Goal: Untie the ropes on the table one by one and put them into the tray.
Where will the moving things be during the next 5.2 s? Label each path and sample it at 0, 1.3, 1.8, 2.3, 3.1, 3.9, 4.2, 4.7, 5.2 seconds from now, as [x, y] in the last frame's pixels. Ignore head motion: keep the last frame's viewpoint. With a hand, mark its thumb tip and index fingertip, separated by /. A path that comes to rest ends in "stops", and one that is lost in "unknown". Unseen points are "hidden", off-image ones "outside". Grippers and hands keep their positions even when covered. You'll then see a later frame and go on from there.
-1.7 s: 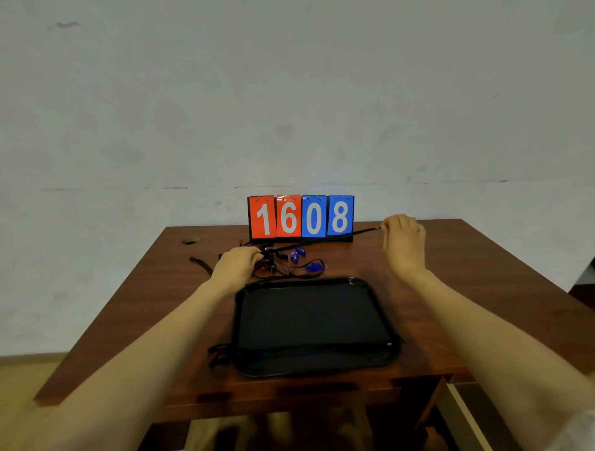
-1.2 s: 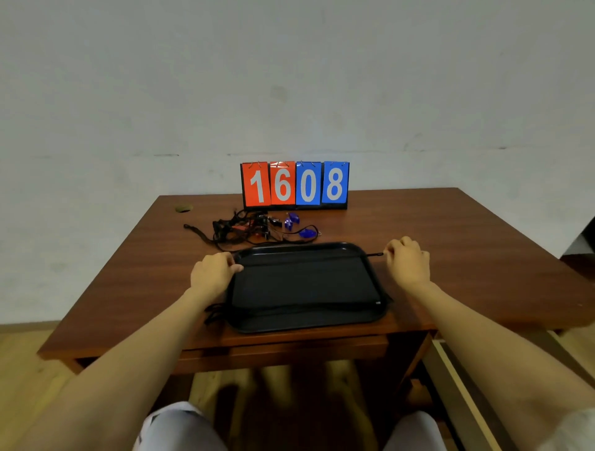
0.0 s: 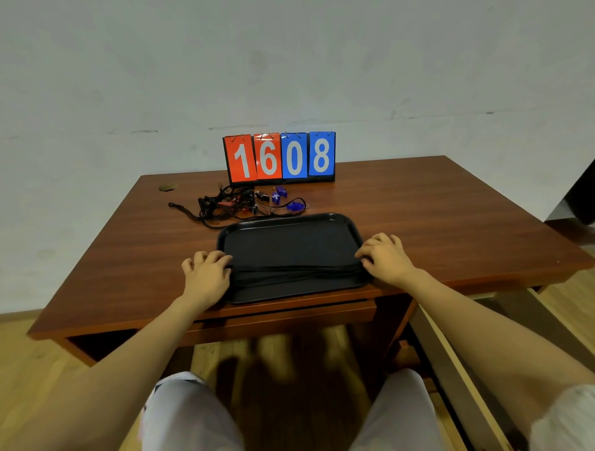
black rope: [274, 214] [274, 214] [274, 214] [266, 204] [248, 141] [290, 148] [266, 107] [281, 181] [284, 242]
left hand: [228, 264]/[230, 254] [274, 255]/[275, 252] [257, 206]/[260, 204] [257, 211]/[258, 209] [248, 115]/[252, 128] [287, 88]/[295, 99] [260, 108]/[265, 122] [222, 192]/[223, 197] [213, 248]/[210, 251]
right hand: [364, 257]/[356, 255] [307, 249]/[303, 250] [277, 205]/[272, 206] [280, 205]/[278, 203] [296, 72]/[296, 80] [293, 66]/[290, 70] [335, 55]/[330, 63] [362, 161]/[359, 165] [362, 230]/[360, 236]

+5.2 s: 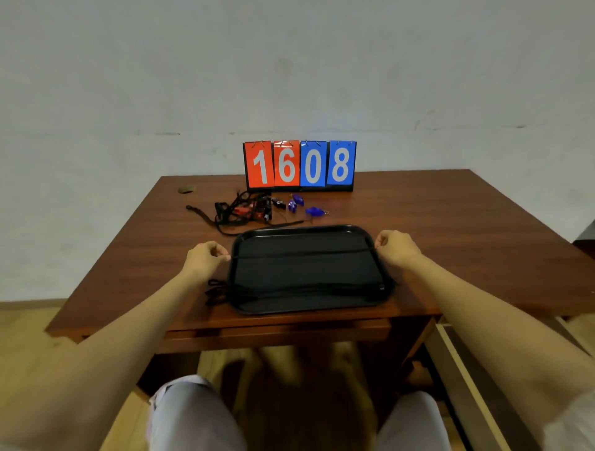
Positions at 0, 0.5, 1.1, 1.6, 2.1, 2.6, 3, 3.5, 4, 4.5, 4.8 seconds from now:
black rope: [299, 254] [305, 281] [306, 281] [308, 281] [309, 282] [306, 282] [306, 282] hidden hidden hidden hidden
black rope: [232, 234] [232, 234] [232, 234] [232, 234] [232, 234] [232, 234] [232, 234] [232, 234] [235, 235] [234, 216] [257, 154]
left hand: [228, 256]/[225, 258] [235, 280]/[234, 284] [256, 276]/[255, 275] [244, 282]/[249, 286] [247, 285]/[250, 275] [250, 280]/[253, 281] [268, 275]/[267, 273] [263, 215]/[269, 216] [280, 219]/[280, 218] [268, 194]/[270, 193] [254, 150]/[254, 156]
right hand: [381, 246]/[378, 252] [388, 270]/[385, 276] [390, 270]/[386, 274] [404, 272]/[399, 275] [398, 272]/[397, 266] [377, 276]/[368, 275] [350, 265]/[343, 263] [311, 216]/[305, 211] [306, 219]/[304, 214] [299, 183]/[296, 184] [296, 144]/[292, 147]

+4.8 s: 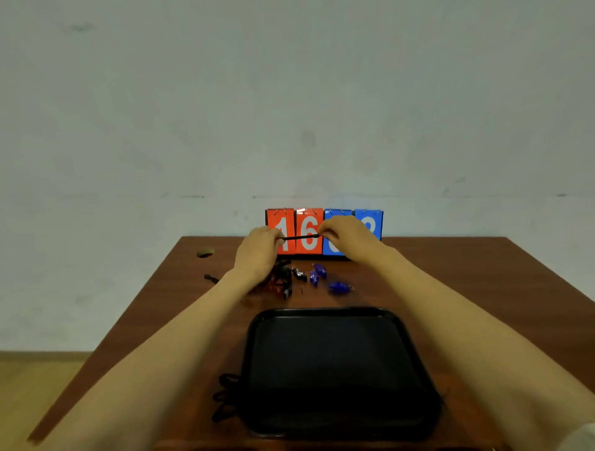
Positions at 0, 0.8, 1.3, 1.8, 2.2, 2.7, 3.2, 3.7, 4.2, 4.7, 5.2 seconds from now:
black rope: [282, 239] [287, 230] [319, 287] [333, 362] [332, 383] [337, 385] [329, 388] [329, 388] hidden hidden hidden
black rope: hidden hidden hidden hidden hidden hidden hidden hidden hidden [273, 283] [282, 265]
left hand: [279, 235]/[279, 239] [279, 226]/[277, 223] [246, 295]/[255, 285] [255, 355]/[255, 365] [246, 368]/[251, 375] [257, 375]/[261, 373] [249, 378]/[255, 378] [274, 374]/[267, 369] [277, 298]/[272, 289] [265, 292]/[261, 290] [282, 257]/[283, 253]
right hand: [324, 230]/[319, 230] [393, 208]/[384, 203] [431, 273]/[424, 271] [456, 358]/[445, 357] [449, 378]/[441, 378] [450, 375]/[446, 371] [427, 381]/[412, 375] [389, 370]/[379, 363] [303, 303]/[301, 285] [296, 281]/[296, 281] [286, 253]/[286, 256]

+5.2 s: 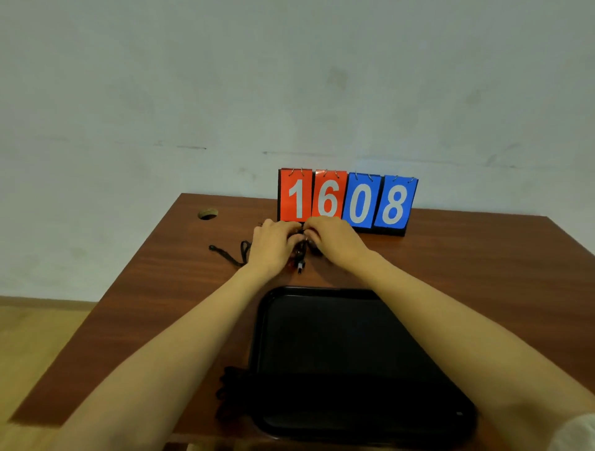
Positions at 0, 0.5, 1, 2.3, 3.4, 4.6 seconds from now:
black rope: [299, 240] [286, 177] [331, 164] [359, 380] [348, 387] hidden
left hand: [300, 230]/[300, 225] [280, 180]/[281, 188] [264, 165]/[266, 171] [277, 369]/[279, 371] [294, 378]/[291, 362] [230, 263]/[228, 265]
right hand: [305, 226]/[304, 229] [395, 121]/[389, 128] [457, 159]/[448, 167] [476, 382]/[469, 384] [427, 387]/[411, 366] [251, 251]/[247, 249]

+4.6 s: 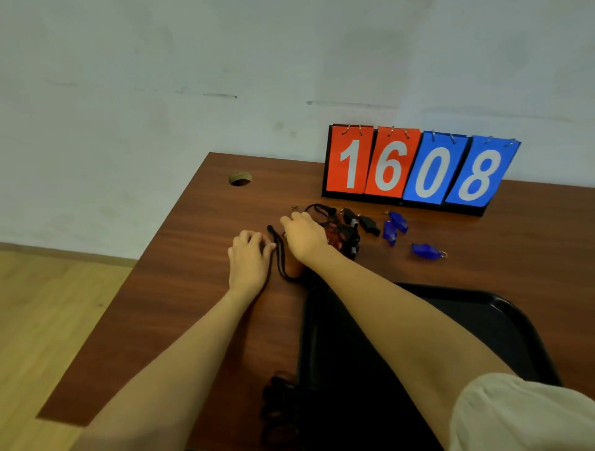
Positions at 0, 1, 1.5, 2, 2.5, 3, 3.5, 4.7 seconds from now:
black rope: [282, 260] [369, 259] [424, 145] [471, 276] [450, 402] [441, 433] [443, 436] hidden
left hand: [269, 241]/[266, 242] [411, 168]/[405, 182] [392, 140]/[381, 154] [337, 256]/[336, 251] [339, 365]/[312, 372] [318, 385]/[318, 380] [337, 409]/[326, 381] [314, 267]/[314, 264]
right hand: [294, 228]/[288, 224] [414, 106]/[404, 113] outside outside outside outside outside [382, 283]/[370, 264]

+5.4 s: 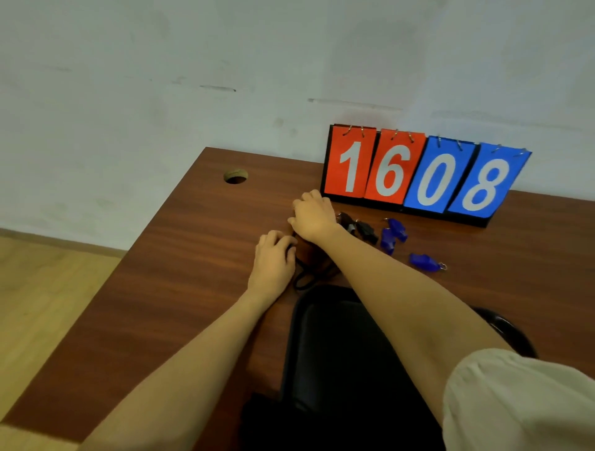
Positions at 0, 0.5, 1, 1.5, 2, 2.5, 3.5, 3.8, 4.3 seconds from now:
black rope: [307, 272] [309, 265] [336, 288] [379, 172] [453, 208] [451, 354] [429, 444] [429, 446] [425, 442]
left hand: [289, 246]/[293, 241] [292, 243]/[293, 245] [362, 214]/[366, 225] [366, 166]/[369, 164] [305, 204]/[306, 202] [303, 326]/[300, 339] [298, 402]/[304, 403] [303, 401]/[309, 396] [336, 414]/[332, 398]
right hand: [292, 213]/[297, 204] [315, 206]/[304, 206] [372, 185]/[359, 183] outside outside outside outside outside outside

